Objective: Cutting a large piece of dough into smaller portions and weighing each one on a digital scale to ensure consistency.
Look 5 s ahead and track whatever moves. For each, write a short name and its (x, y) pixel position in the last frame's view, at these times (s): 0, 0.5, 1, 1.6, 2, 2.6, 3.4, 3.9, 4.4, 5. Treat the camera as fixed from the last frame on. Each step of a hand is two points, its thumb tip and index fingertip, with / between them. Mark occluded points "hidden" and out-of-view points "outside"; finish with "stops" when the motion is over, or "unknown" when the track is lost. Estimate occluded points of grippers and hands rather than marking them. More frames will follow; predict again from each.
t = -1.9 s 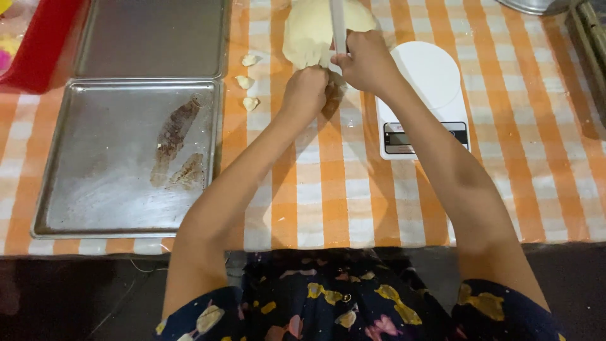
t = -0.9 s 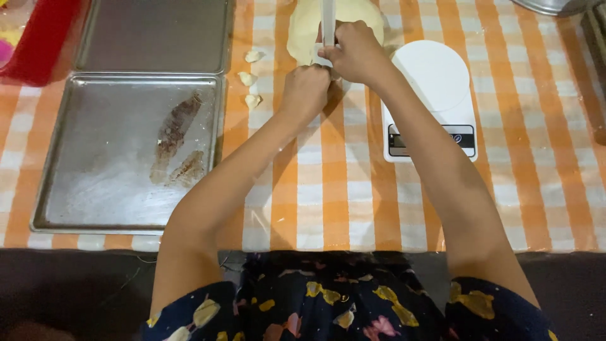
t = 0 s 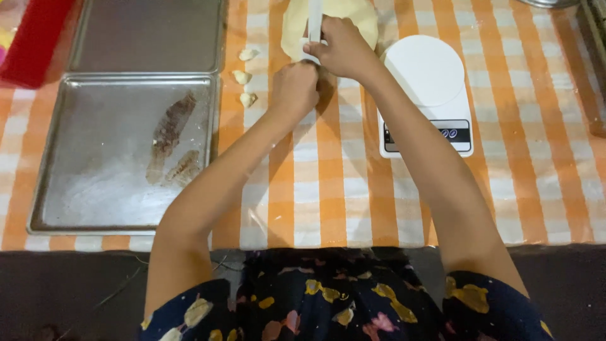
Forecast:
white plastic spatula: (314, 28) outside (496, 35) (481, 45) (482, 47) (479, 40) (476, 43) (480, 43) (420, 35) (325, 22)
left hand: (304, 88)/(308, 88) (405, 57)/(402, 68) (441, 76)/(428, 68) (314, 62)/(332, 30) (308, 65)/(330, 39) (443, 73)/(443, 66) (252, 81)/(269, 93) (322, 71)/(309, 68) (296, 83)/(299, 81) (298, 86)/(313, 86)
right hand: (308, 45)/(315, 48) (504, 3)/(526, 6) (492, 52)/(501, 44) (489, 66)/(489, 67) (489, 67)/(489, 66) (486, 65)/(489, 62) (484, 69)/(484, 64) (485, 66)/(486, 67) (558, 4)/outside (313, 34)/(310, 37)

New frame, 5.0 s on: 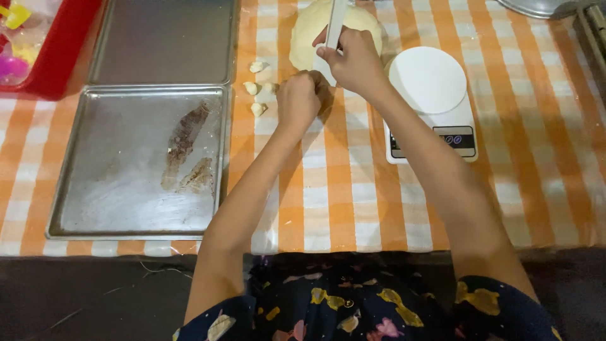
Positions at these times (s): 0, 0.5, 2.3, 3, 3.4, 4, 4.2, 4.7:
white plastic spatula: (333, 36) (345, 28) (595, 9) (480, 57) (481, 58) (488, 53) (509, 34) (459, 38)
small dough piece: hidden (316, 81) (427, 75) (427, 75) (427, 75) (429, 73) stops
left hand: (307, 96)/(321, 96) (293, 92)/(298, 93) (417, 65)/(421, 45) (301, 82)/(314, 78) (304, 83)/(314, 85) (409, 65)/(436, 56) (413, 80)/(424, 74) (413, 62)/(431, 60)
right hand: (322, 47)/(319, 50) (328, 42)/(326, 43) outside (478, 78)/(491, 77) (479, 79)/(490, 80) (488, 85)/(513, 65) (488, 32)/(489, 42) (436, 61)/(435, 59)

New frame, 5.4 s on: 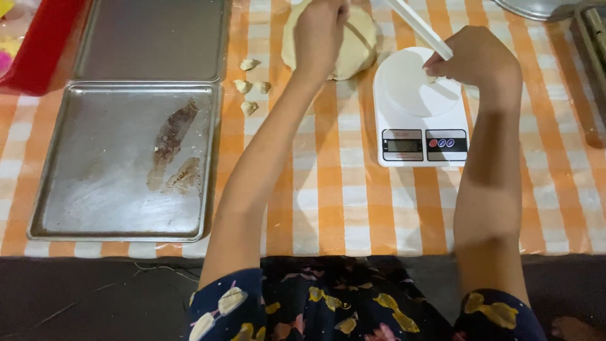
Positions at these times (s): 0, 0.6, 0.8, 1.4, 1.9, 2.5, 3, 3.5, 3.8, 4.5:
white plastic spatula: (439, 47) (440, 48) (493, 35) (486, 58) (485, 57) (483, 56) (485, 57) (486, 59) (486, 59) hidden
small dough piece: (431, 76) (424, 81) (426, 78) (426, 78) (425, 76) hidden hidden hidden (239, 43) (239, 43)
left hand: (335, 19)/(337, 23) (298, 50)/(316, 49) (313, 41)/(317, 46) (297, 68)/(313, 61) (388, 103)/(427, 69) (351, 47)/(361, 45) (246, 34)/(243, 42) (237, 42)/(249, 41) (310, 56)/(302, 68) (316, 84)/(310, 88)
right hand: (434, 71)/(432, 74) (441, 71)/(430, 81) (481, 36)/(484, 46) (481, 64)/(489, 73) (484, 65)/(488, 82) (484, 63)/(486, 83) (484, 64)/(486, 78) (481, 63)/(486, 79) (483, 65)/(485, 82) (492, 4)/(507, 2)

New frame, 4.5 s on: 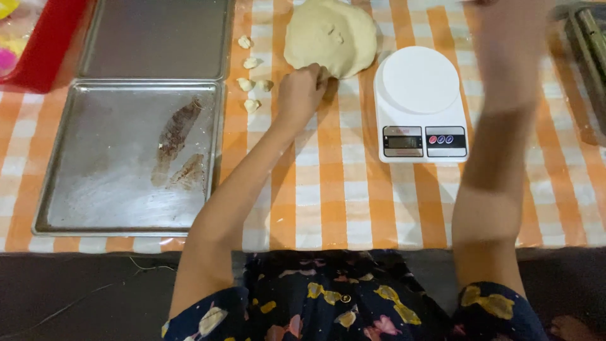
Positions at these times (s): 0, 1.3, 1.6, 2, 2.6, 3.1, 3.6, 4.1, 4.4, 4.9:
white plastic spatula: hidden (342, 37) (347, 25) (320, 34) (333, 39) (324, 45) (508, 55) (485, 65) (484, 65) (479, 66)
small dough piece: hidden (319, 72) hidden hidden hidden hidden (394, 68) (414, 73) (425, 75) (425, 75)
left hand: (317, 82)/(312, 86) (312, 84)/(317, 82) (320, 80)/(320, 83) (301, 90)/(308, 94) (298, 88)/(305, 89) (315, 103)/(319, 99) (398, 75)/(403, 67) (437, 74)/(429, 87) (335, 50)/(345, 26) (300, 57)/(310, 50)
right hand: (490, 2)/outside (332, 54)/(362, 55) (332, 30)/(331, 35) (306, 43)/(308, 49) (320, 46)/(341, 57) (319, 57)/(321, 66) (503, 74)/(498, 84) (496, 89)/(490, 88) (496, 90)/(488, 86) (489, 90)/(488, 88)

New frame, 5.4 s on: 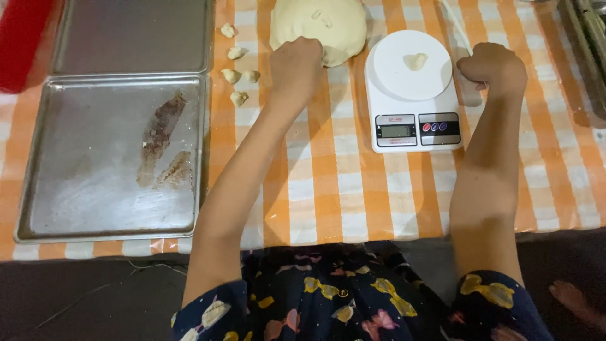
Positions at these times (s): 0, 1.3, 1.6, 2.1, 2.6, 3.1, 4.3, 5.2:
white plastic spatula: (469, 49) (456, 63) stops
small dough piece: (416, 62) (424, 21) (416, 9) (415, 56) (414, 57) (414, 57) hidden (409, 60)
left hand: (294, 73)/(307, 73) (418, 22)/(418, 24) (408, 7)/(388, 17) (294, 42)/(303, 36) (296, 40)/(307, 42) (292, 58)/(310, 38) (404, 57)/(401, 61) (309, 23)/(317, 27)
right hand: (477, 73)/(479, 76) (414, 36)/(417, 26) (432, 12)/(425, 8) (420, 55)/(418, 41) (485, 23)/(473, 27) (485, 56)/(475, 56) (429, 58)/(424, 48) (414, 57)/(406, 59)

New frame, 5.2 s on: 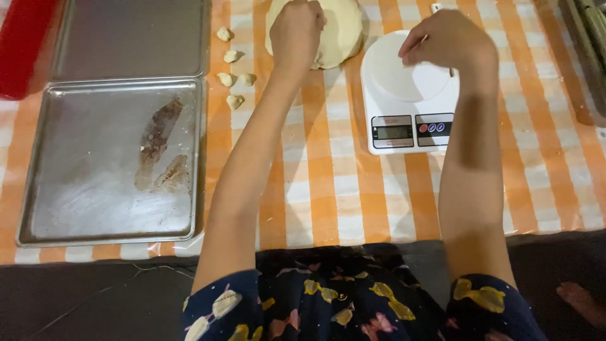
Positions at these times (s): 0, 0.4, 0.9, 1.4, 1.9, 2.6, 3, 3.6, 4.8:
white plastic spatula: (452, 70) (452, 70) (452, 70) (452, 70) (452, 70) (452, 70) (452, 70) (457, 63) (296, 29)
left hand: (306, 27)/(314, 31) (292, 22)/(297, 28) (293, 36)/(300, 31) (279, 54)/(299, 31) (396, 73)/(426, 49) (260, 10)/(267, 16) (235, 43)/(245, 45) (307, 78)/(296, 77) (294, 72)/(295, 76)
right hand: (411, 60)/(404, 62) (436, 37)/(437, 51) (481, 53)/(481, 67) (484, 46)/(473, 62) (484, 49)/(478, 62) (484, 52)/(481, 64) (477, 50)/(473, 64) (455, 79)/(470, 66) (295, 31)/(296, 41)

